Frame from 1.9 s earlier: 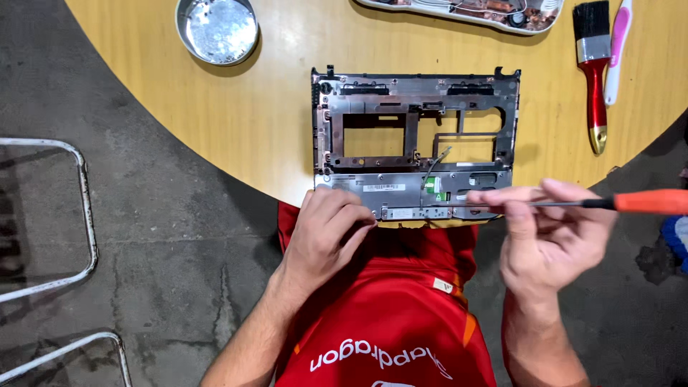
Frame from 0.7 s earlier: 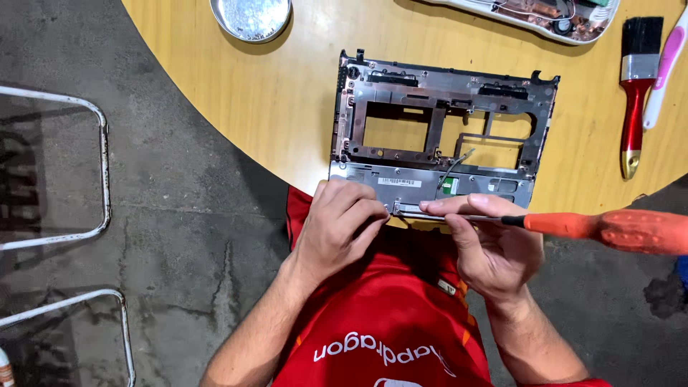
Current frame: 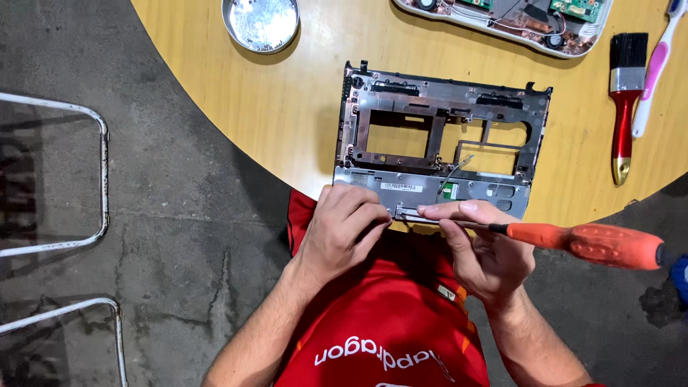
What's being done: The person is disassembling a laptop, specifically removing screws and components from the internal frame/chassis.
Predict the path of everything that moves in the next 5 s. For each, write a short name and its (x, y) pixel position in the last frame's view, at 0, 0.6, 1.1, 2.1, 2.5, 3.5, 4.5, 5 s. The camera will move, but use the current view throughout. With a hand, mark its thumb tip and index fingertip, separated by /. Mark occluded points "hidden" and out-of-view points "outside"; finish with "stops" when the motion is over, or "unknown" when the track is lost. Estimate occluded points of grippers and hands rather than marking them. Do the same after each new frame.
orange-handled screwdriver: (529, 233) (537, 236) (538, 236) (569, 232) (570, 233) (540, 226) (532, 232) (519, 235)
left hand: (387, 220)/(389, 216) (389, 219)/(396, 217) (390, 222)/(395, 217) (406, 224)/(399, 225) (404, 222)/(398, 224) (400, 231)/(399, 205) (393, 224)/(392, 220) (388, 226)/(389, 220)
right hand: (443, 225)/(464, 204) (449, 226)/(471, 209) (448, 225)/(472, 207) (468, 225)/(497, 207) (466, 225)/(496, 209) (451, 221)/(478, 203) (444, 221)/(468, 203) (430, 222)/(444, 214)

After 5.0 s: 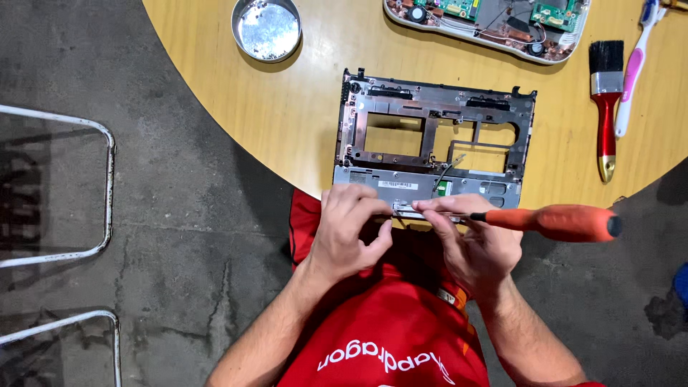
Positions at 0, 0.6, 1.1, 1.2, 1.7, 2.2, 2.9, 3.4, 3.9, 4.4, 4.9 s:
orange-handled screwdriver: (510, 219) (444, 198) (438, 237) (428, 238) (424, 238) (455, 267) (431, 312) (428, 320) (448, 294) (584, 278) (540, 263)
left hand: (387, 219)/(388, 213) (437, 237)/(433, 203) (424, 268)/(442, 263) (428, 274)/(440, 265) (426, 273)/(432, 272) (413, 268)/(410, 248) (423, 299)/(408, 278) (424, 310)/(425, 288) (437, 303)/(425, 290) (370, 250)/(389, 243) (369, 241)/(385, 241)
right hand: (426, 211)/(439, 202) (403, 213)/(424, 211) (397, 240)/(407, 245) (396, 236)/(412, 245) (391, 247)/(414, 238) (427, 321)/(475, 325) (394, 327)/(454, 366) (438, 370)/(454, 383) (422, 326)/(480, 352) (644, 256)/outside (577, 238)/(623, 232)

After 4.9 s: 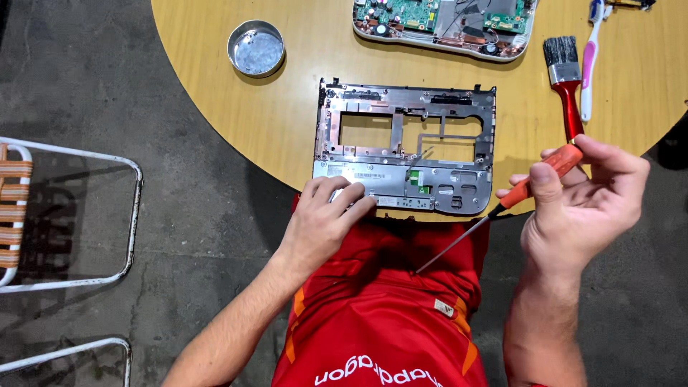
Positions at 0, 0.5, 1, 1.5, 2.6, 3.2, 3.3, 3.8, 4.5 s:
orange-handled screwdriver: (515, 196) (579, 203) (648, 206) (631, 202) (586, 264) (581, 280) (581, 278) (579, 270) (576, 257)
grey laptop palmrest frame: (404, 148) (398, 178) (401, 189) (406, 186) (416, 194) stops
left hand: (355, 203)/(370, 200) (357, 227)/(358, 229) (359, 233)/(355, 227) (356, 212)/(367, 220) (371, 230)/(369, 224) (371, 241)/(373, 236) (372, 242)/(374, 236) (378, 242)/(377, 240) (392, 247)/(379, 247)
right hand: (541, 159)/(586, 149) (645, 168)/(660, 160) outside outside (429, 218)/(404, 217) (407, 232)/(411, 230) (408, 233)/(411, 229) (416, 232)/(414, 230) (419, 236)/(412, 236)

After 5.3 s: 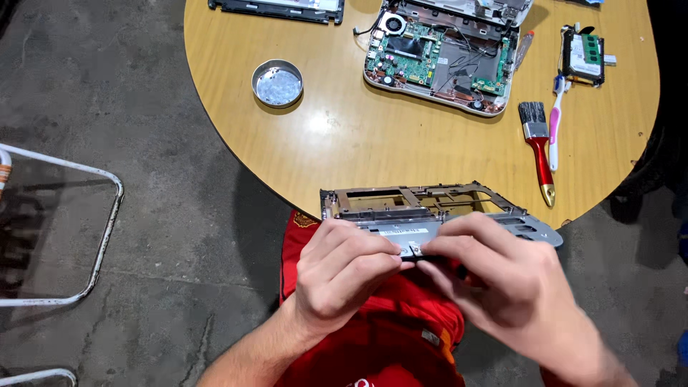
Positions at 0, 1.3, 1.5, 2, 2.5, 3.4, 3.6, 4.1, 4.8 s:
orange-handled screwdriver: hidden hidden (513, 239) (514, 246) (478, 266) (477, 252) (479, 251) (636, 257) (554, 208)
grey laptop palmrest frame: (432, 218) (417, 206) (416, 215) (412, 213) (407, 216) (408, 210) (409, 210) (400, 181) (402, 178)
left hand: (406, 263)/(396, 260) (374, 240)/(381, 235) (386, 242)/(384, 238) (396, 230)/(404, 228) (388, 252)/(396, 249) (400, 245)/(412, 239) (400, 244)/(411, 237) (374, 219)/(389, 216) (378, 224)/(374, 216)
right hand: (428, 259)/(430, 249) (514, 260)/(517, 239) (474, 250)/(462, 233) (471, 241)/(470, 237) (454, 260)/(446, 252) (455, 258)/(445, 247) (456, 255)/(445, 245) (672, 213)/(673, 192) (617, 186)/(637, 174)

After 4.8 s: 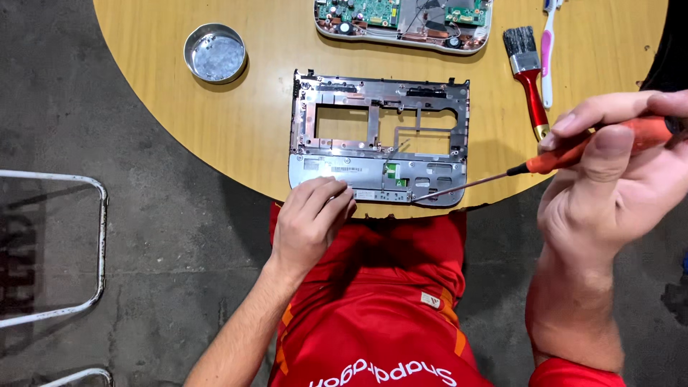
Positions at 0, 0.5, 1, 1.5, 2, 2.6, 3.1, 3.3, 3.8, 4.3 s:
orange-handled screwdriver: (543, 163) (502, 167) (456, 165) (471, 165) (527, 162) (527, 162) (527, 163) (527, 163) (534, 162) (491, 158)
grey laptop palmrest frame: (378, 141) (377, 138) (391, 131) stops
left hand: (353, 200)/(348, 192) (337, 208)/(331, 188) (337, 215)/(356, 190) (338, 210)/(359, 188) (361, 208)/(385, 189) (358, 206)/(382, 185) (357, 207)/(383, 185) (358, 206)/(382, 186) (362, 207)/(383, 188) (470, 189)/(480, 160)
right hand: (620, 129)/(646, 107) (518, 142)/(592, 81) (462, 162)/(550, 125) (490, 152)/(576, 126) (536, 150)/(635, 130) (530, 154)/(640, 140) (523, 156)/(635, 141) (520, 158)/(629, 143) (513, 156)/(574, 142) (525, 173)/(530, 120)

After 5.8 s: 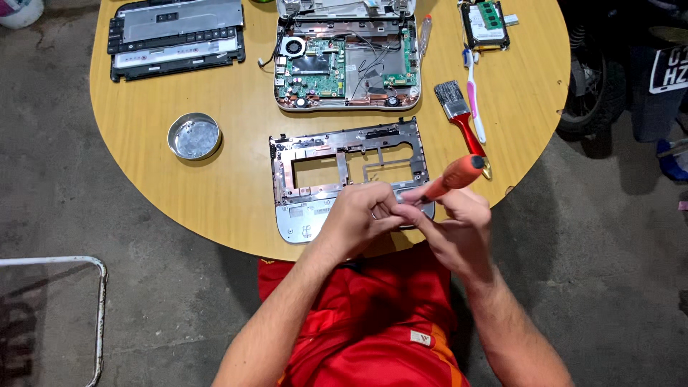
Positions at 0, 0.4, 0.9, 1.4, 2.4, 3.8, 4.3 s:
orange-handled screwdriver: (434, 189) (423, 179) (485, 169) (517, 173) (516, 178) (511, 185) (500, 185)
left hand: (402, 219)/(396, 212) (401, 218)/(403, 216) (401, 236)/(397, 210) (415, 238)/(415, 225) (418, 234)/(410, 222) (370, 195)/(372, 193) unknown
right hand: (399, 208)/(406, 193) (404, 202)/(417, 190) (431, 189)/(443, 178) (492, 184)/(494, 177) (489, 188)/(494, 179) (472, 186)/(482, 183) (458, 190)/(460, 189)

